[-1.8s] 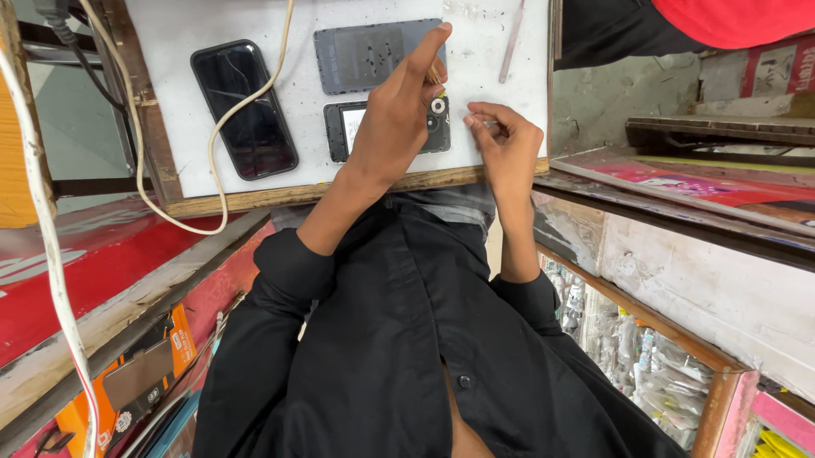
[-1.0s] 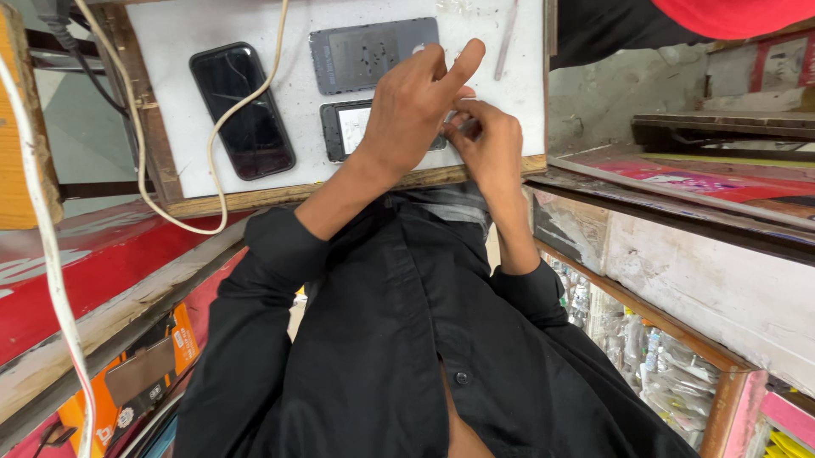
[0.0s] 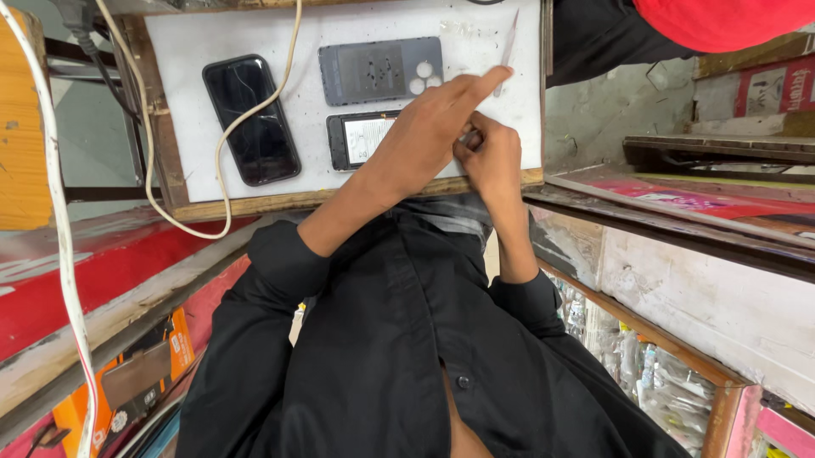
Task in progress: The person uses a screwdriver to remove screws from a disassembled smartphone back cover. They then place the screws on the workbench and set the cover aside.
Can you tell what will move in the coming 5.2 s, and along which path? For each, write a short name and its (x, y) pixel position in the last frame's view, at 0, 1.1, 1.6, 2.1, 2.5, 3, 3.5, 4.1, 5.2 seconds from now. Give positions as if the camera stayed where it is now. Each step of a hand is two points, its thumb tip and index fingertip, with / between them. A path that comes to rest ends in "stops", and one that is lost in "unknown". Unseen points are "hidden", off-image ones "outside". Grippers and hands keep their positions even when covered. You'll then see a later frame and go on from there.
gold precision screwdriver: hidden hidden (434, 87) (358, 76) (422, 90) (432, 93) hidden hidden hidden
left hand: (462, 113)/(494, 64) (454, 100)/(473, 41) (449, 99)/(444, 36) (371, 81)/(336, 29) (412, 102)/(426, 47) (424, 106)/(448, 52) (438, 129)/(471, 71) (437, 103)/(466, 58) (442, 102)/(454, 44)
right hand: (454, 141)/(461, 125) (452, 119)/(452, 102) (440, 115)/(444, 99) (411, 51)/(397, 28) (453, 129)/(465, 107) (436, 145)/(449, 116) (439, 155)/(448, 115) (444, 157)/(446, 115) (440, 127)/(441, 101)

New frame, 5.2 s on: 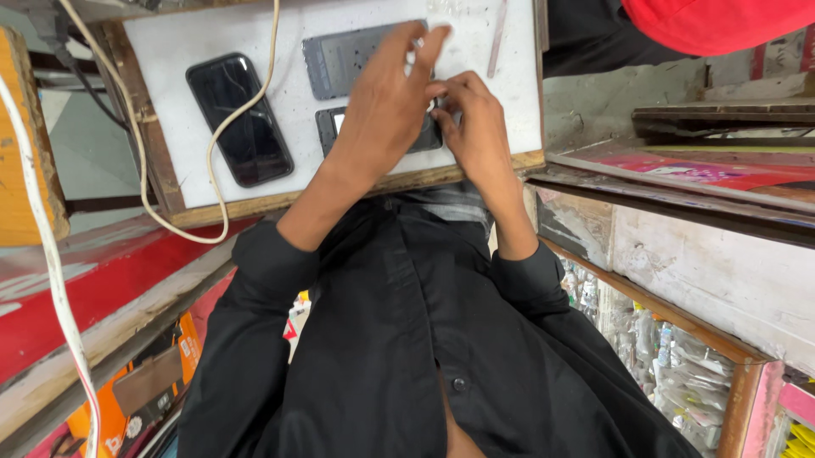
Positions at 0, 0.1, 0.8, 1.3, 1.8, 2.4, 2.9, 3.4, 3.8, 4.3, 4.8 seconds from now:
gold precision screwdriver: hidden hidden (431, 65) (429, 67) (428, 69) (356, 53) (402, 80) (435, 89) (427, 83) (432, 86) (439, 104)
left hand: (435, 88)/(443, 25) (429, 96)/(450, 34) (450, 79)/(444, 18) (430, 94)/(452, 27) (436, 82)/(445, 21) (379, 58)/(335, 4) (402, 90)/(400, 34) (426, 97)/(447, 43) (418, 93)/(435, 38) (419, 96)/(440, 39) (431, 110)/(458, 60)
right hand: (436, 113)/(435, 87) (436, 116)/(434, 88) (440, 108)/(436, 83) (439, 109)/(438, 84) (441, 108)/(438, 81) (409, 75)/(403, 65) (455, 84)/(459, 58) (436, 141)/(445, 106) stops

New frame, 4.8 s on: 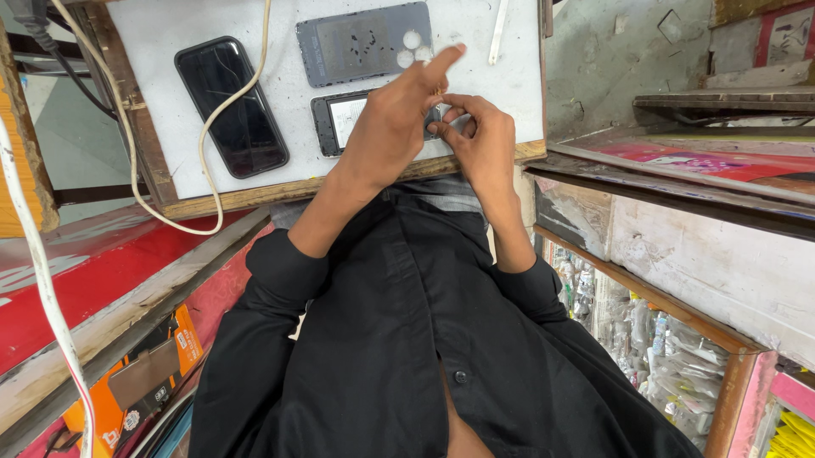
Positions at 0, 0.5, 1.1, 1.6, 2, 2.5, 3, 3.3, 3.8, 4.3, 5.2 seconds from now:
gold precision screwdriver: (438, 92) hidden hidden hidden hidden hidden hidden hidden hidden hidden (365, 61)
left hand: (430, 99)/(459, 46) (453, 120)/(489, 85) (444, 103)/(485, 54) (451, 105)/(480, 52) (460, 120)/(491, 69) (455, 111)/(490, 58) (456, 122)/(501, 63) (449, 120)/(500, 63) (455, 108)/(478, 61) (464, 101)/(490, 56) (385, 67)/(345, 16)
right hand: (433, 130)/(442, 95) (450, 121)/(455, 105) (441, 125)/(451, 111) (448, 120)/(453, 102) (460, 121)/(458, 103) (462, 115)/(467, 110) (464, 120)/(463, 99) (462, 120)/(463, 106) (462, 116)/(465, 100) (464, 112)/(464, 97) (422, 77)/(420, 64)

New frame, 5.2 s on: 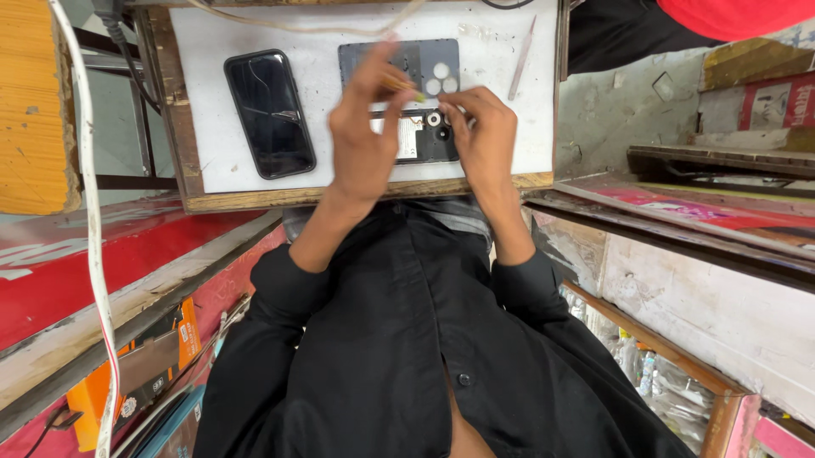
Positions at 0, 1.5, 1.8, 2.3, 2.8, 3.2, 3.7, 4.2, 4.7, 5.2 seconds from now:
gold precision screwdriver: (399, 84) (313, 89) (313, 89) (313, 89) (313, 89) (312, 74) (391, 101) (444, 124) (468, 127) (470, 111)
opened smartphone with exposed battery: (407, 136) (400, 137) (402, 136) (415, 131) (427, 121) (427, 135) (415, 136) (398, 140) stops
left hand: (415, 92)/(388, 43) (354, 133)/(352, 113) (344, 132)/(347, 114) (346, 138)/(360, 128) (367, 153)/(376, 142) (333, 105)/(305, 69) (402, 115)/(372, 78) (453, 138)/(435, 113) (475, 150)/(481, 122) (479, 136)/(484, 109)
right hand: (443, 105)/(442, 93) (442, 162)/(464, 90) (455, 151)/(465, 100) (468, 155)/(478, 90) (475, 125)/(478, 69) (466, 127)/(470, 104) (435, 153)/(444, 117) (445, 152)/(445, 116) (450, 148)/(449, 132) (446, 151)/(447, 129)

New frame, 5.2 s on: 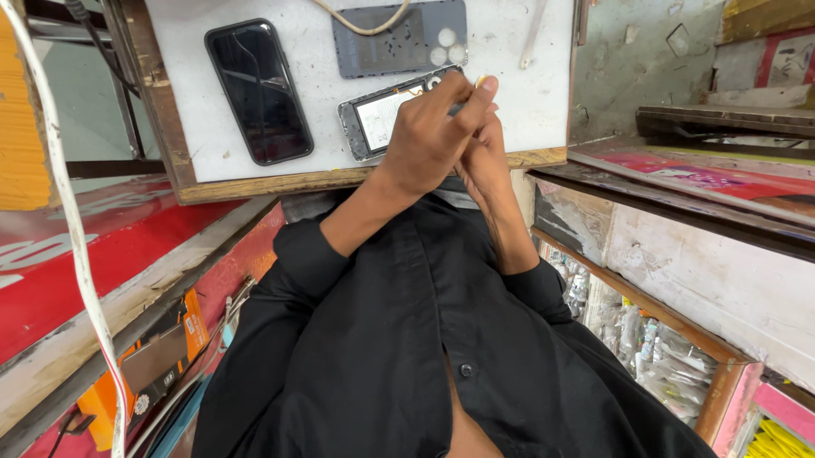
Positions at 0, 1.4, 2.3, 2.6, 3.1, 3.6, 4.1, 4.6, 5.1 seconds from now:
gold precision screwdriver: (480, 85) (485, 81) (472, 96) (472, 96) (463, 91) (447, 84) (399, 68) (271, 43) (279, 64)
left hand: (488, 110)/(495, 82) (476, 100)/(477, 60) (467, 115)/(466, 73) (471, 115)/(466, 77) (472, 113)/(472, 68) (459, 104)/(438, 59) (424, 83)/(364, 33) (300, 54)/(207, 12) (305, 80)/(284, 47)
right hand: (450, 124)/(452, 100) (443, 142)/(447, 99) (446, 135)/(460, 87) (453, 137)/(468, 85) (459, 147)/(467, 102) (451, 135)/(459, 103) (459, 117)/(460, 121) (455, 87)/(461, 82) (444, 60)/(445, 52)

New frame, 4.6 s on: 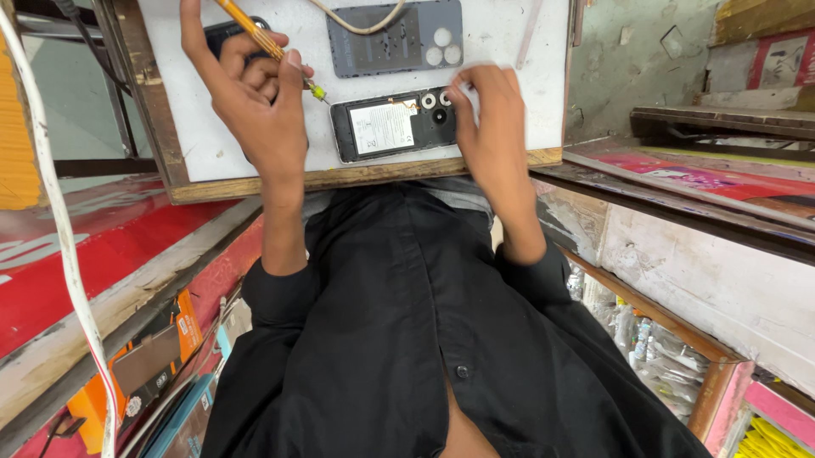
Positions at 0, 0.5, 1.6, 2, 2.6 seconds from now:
gold precision screwdriver: (265, 42) (273, 63) (212, 86) stops
left hand: (294, 54)/(199, 10) (299, 79)/(277, 46) (311, 36)/outside outside (406, 89)/(397, 21)
right hand: (450, 87)/(456, 82) (439, 60)/(440, 52) (426, 138)/(462, 92) (424, 141)/(450, 94) (451, 110)/(464, 62)

